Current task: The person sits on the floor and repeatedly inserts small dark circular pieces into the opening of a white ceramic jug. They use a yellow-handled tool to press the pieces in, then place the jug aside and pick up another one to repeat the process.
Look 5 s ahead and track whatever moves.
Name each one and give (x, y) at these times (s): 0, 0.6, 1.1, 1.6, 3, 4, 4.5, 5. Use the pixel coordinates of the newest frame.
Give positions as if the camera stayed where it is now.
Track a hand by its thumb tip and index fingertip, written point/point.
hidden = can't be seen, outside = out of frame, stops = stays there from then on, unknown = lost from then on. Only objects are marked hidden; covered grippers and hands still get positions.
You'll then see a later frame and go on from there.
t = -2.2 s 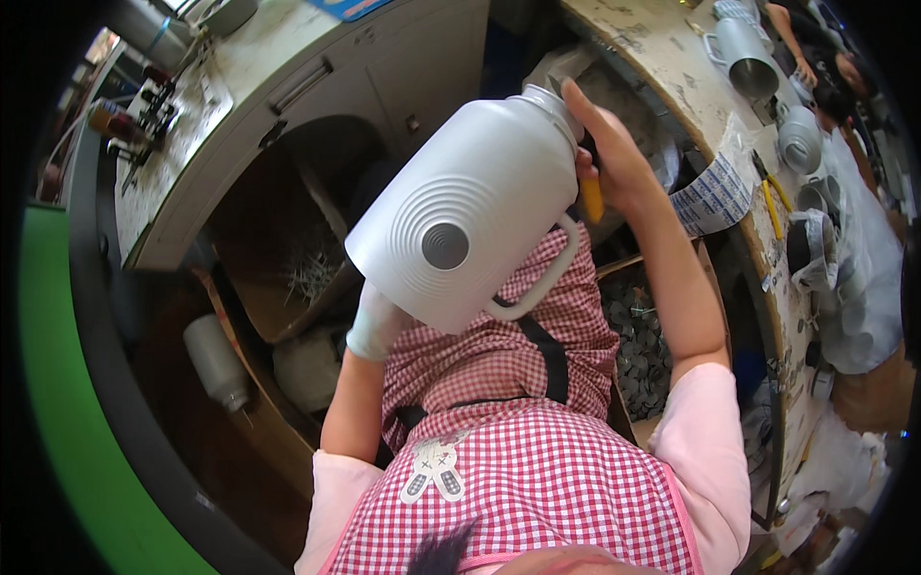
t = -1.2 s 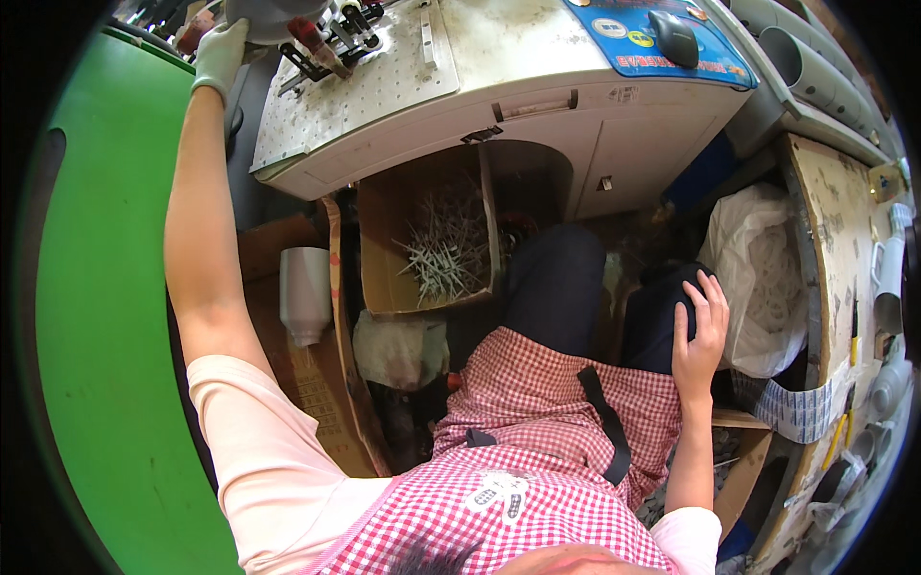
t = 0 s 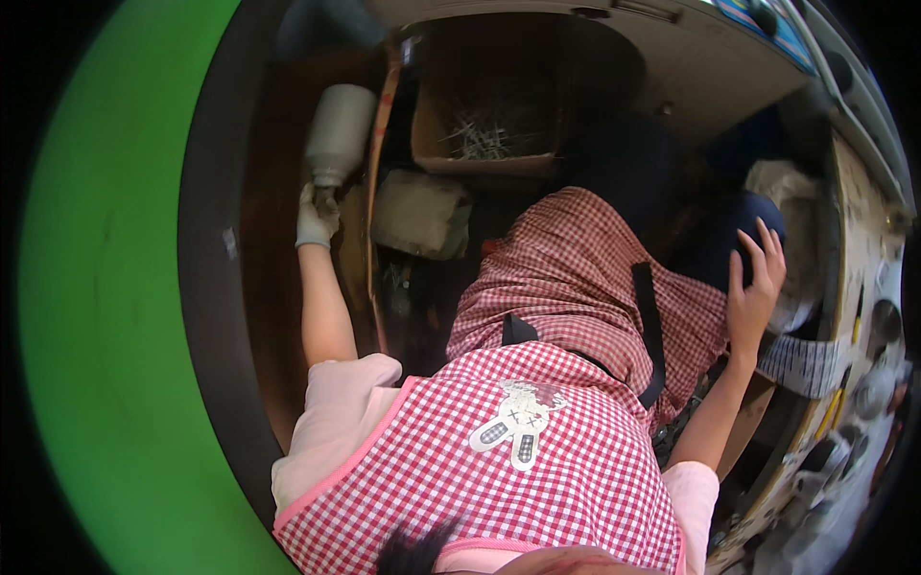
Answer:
white jug with handle: (340, 134) (323, 156) (298, 140) (664, 252) (607, 260) (591, 224) (578, 131) (736, 140)
yellow-handled knife: (856, 326) (856, 326) (852, 302) (768, 306) (688, 288) (645, 377) (807, 309) (834, 319)
white plastic sprue: hidden hidden hidden (631, 230) (615, 319) (582, 352) hidden hidden
left hand: (305, 186)/(314, 182) (283, 183)/(295, 188) (263, 214)/(277, 202) (609, 291)/(591, 225) (627, 347)/(650, 300) (608, 325)/(598, 313) (580, 192)/(546, 101) (412, 57)/(408, 69)
right hand: (740, 252)/(745, 233) (719, 267)/(722, 254) (849, 301)/(858, 293) (792, 270)/(785, 250) (692, 309)/(709, 302) (627, 325)/(624, 369) (820, 286)/(809, 276) (850, 286)/(856, 283)

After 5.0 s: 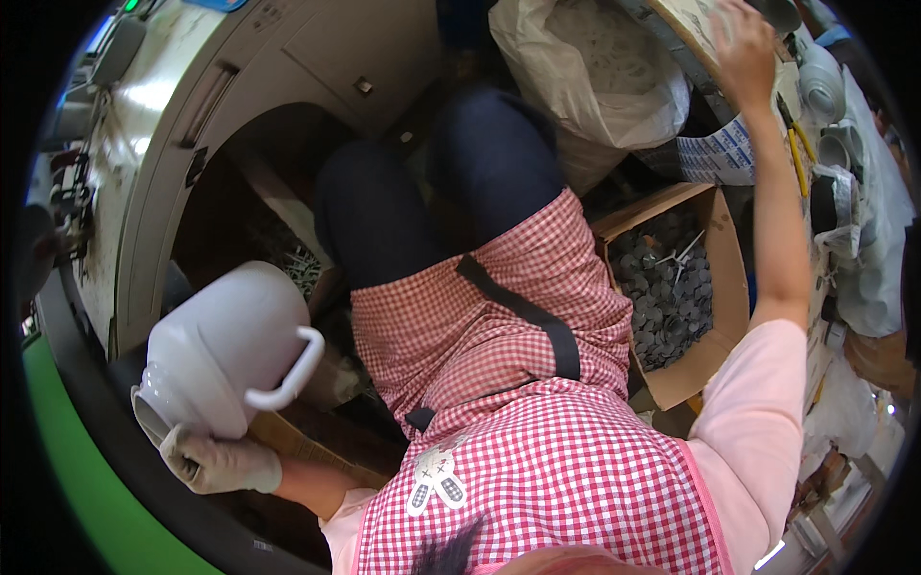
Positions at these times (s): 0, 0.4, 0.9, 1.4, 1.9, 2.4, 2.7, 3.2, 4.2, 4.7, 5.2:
white jug with handle: (223, 349) (308, 314) (329, 353) (387, 382) (400, 378) (400, 371) (402, 356) (497, 324) (495, 304) (318, 297) (368, 256)
yellow-handled knife: (725, 80) (752, 64) stops
translucent white sealing ring: hidden hidden (628, 89) (502, 311) (406, 409) hidden hidden hidden hidden hidden hidden
left hand: (169, 423)/(177, 407) (213, 378)/(208, 332) (357, 426)/(224, 367) (454, 380)/(298, 369) (462, 376)/(325, 365) (473, 378)/(362, 358) (398, 373)/(281, 319) (442, 344)/(433, 336) (420, 326)/(431, 313) (307, 375)/(314, 294) (327, 344)/(339, 275)
right hand: (712, 22)/(716, 11) (608, 77)/(615, 73) (640, 74)/(634, 72) (521, 374)/(519, 349) (461, 408)/(404, 420) (464, 382)/(445, 372) (470, 367)/(479, 321) (565, 410)/(565, 378) (586, 364)/(577, 335) unknown

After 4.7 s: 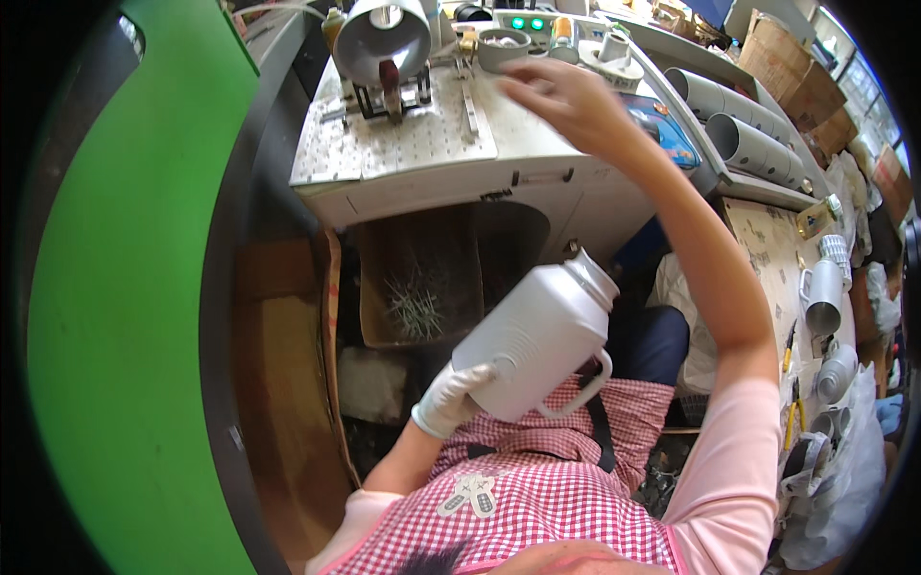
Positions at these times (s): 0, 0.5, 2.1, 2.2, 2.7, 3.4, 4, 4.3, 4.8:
white jug with handle: (383, 37) (541, 8) hidden hidden hidden hidden hidden hidden hidden
white jug with handle: (532, 338) (556, 343) (573, 334) (573, 343) (572, 342) (583, 343) (587, 351) (590, 358) (584, 353)
small dark gray disc: hidden hidden hidden hidden hidden (596, 373) (592, 387) (587, 394) (571, 380)
left hand: (493, 370)/(509, 335) (500, 367)/(518, 340) (529, 346)/(543, 336) (530, 357)/(545, 344) (527, 355)/(541, 340) (564, 387)/(572, 368) (579, 394)/(580, 375) (573, 398)/(581, 380) (549, 392)/(564, 372)
right hand: (499, 86)/(508, 80) (607, 17)/(591, 23) (661, 482)/(662, 483) (651, 480)/(654, 481) (670, 485)/(670, 484) (603, 377)/(603, 365) (597, 386)/(599, 392) (596, 390)/(609, 396) (583, 382)/(616, 376)

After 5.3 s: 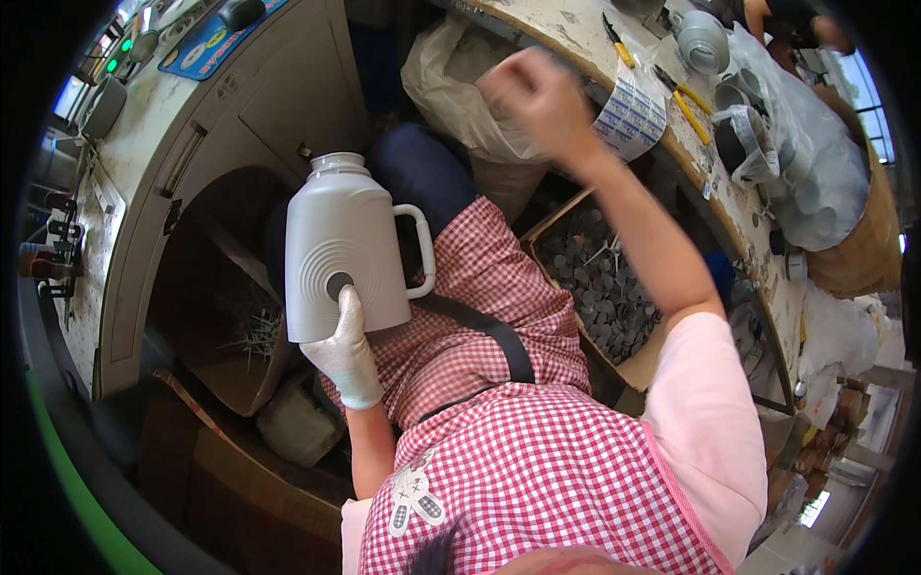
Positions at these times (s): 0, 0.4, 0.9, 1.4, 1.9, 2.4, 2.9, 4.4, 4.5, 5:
white jug with handle: (345, 252) (349, 245) (348, 261) (354, 251) (379, 243) (385, 250) (346, 290) hidden hidden hidden
yellow-handled knife: (620, 47) (616, 56) (371, 279) (399, 239) (432, 194) (471, 146) hidden (589, 39) stops
small dark gray disc: (340, 286) (328, 289) (348, 267) (361, 262) (347, 274) (346, 322) (352, 374) hidden hidden hidden
left hand: (346, 286)/(327, 265) (326, 308)/(319, 280) (331, 301)/(347, 276) (351, 301)/(362, 284) (353, 314)/(345, 283) (330, 322)/(325, 295) (280, 333)/(280, 295) unknown
right hand: (495, 92)/(506, 81) (597, 16)/(599, 14) (409, 281)/(364, 266) (436, 282)/(373, 261) (428, 212)/(415, 165) (414, 203)/(410, 153) (423, 80)/(427, 78) (375, 164)/(377, 157) (374, 164)/(377, 157) (381, 145)/(378, 135)

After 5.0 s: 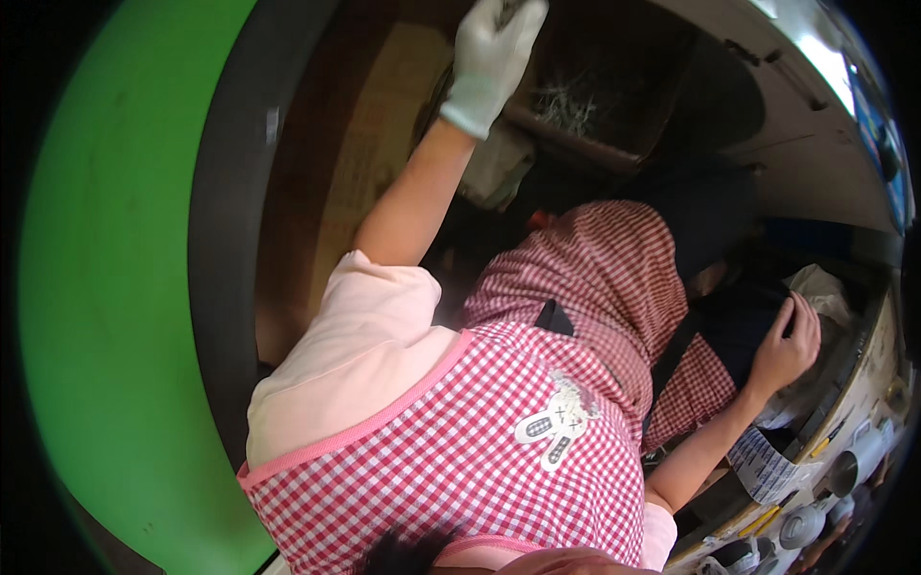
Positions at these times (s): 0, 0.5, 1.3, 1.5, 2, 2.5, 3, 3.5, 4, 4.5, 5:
white jug with handle: hidden hidden hidden hidden (293, 65) (670, 314) (681, 364) (754, 328) (679, 271) (666, 263) (662, 255)
yellow-handled knife: (823, 444) (823, 444) (823, 444) (823, 444) (823, 444) (823, 444) (823, 444) (821, 430) (729, 346) (697, 402) (670, 400)
white plastic sprue: hidden hidden hidden hidden hidden (735, 187) (751, 279) (762, 260) (640, 333) (627, 355) (619, 362)
left hand: outside (330, 186)/(309, 175) (279, 81)/(251, 64) (276, 84)/(252, 76) (321, 67)/(309, 72) (610, 339)/(639, 358) (713, 304)/(733, 289) (747, 333)/(751, 281) (641, 330)/(674, 311) (646, 337)/(654, 323) (633, 330)/(636, 324)
right hand: (792, 300)/(796, 294) (794, 314)/(802, 301) (773, 353)/(778, 344) (774, 363)/(778, 356) (777, 317)/(783, 305) (760, 273)/(708, 232) (812, 380)/(821, 376) (834, 418)/(831, 407) (700, 350)/(726, 332) (697, 347)/(666, 383) (658, 342)/(637, 381)

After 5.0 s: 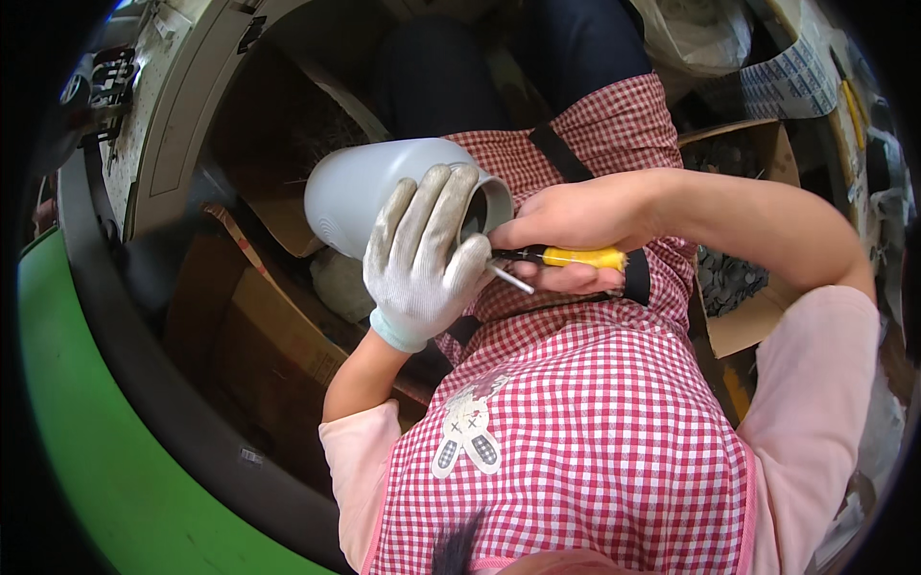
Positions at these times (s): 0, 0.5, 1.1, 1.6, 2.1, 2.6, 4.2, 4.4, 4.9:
white jug with handle: (396, 198) (187, 217) (312, 197) (325, 146) (365, 180) (390, 207) (520, 133) (528, 130) (542, 97)
left hand: (488, 242)/(464, 251) (160, 267)/(125, 286) (179, 244)/(192, 217) (277, 182)/(183, 164) (486, 213)/(265, 108) (526, 256)/(365, 130) (457, 222)/(487, 158) (460, 220)/(494, 157) (478, 175)/(507, 137)

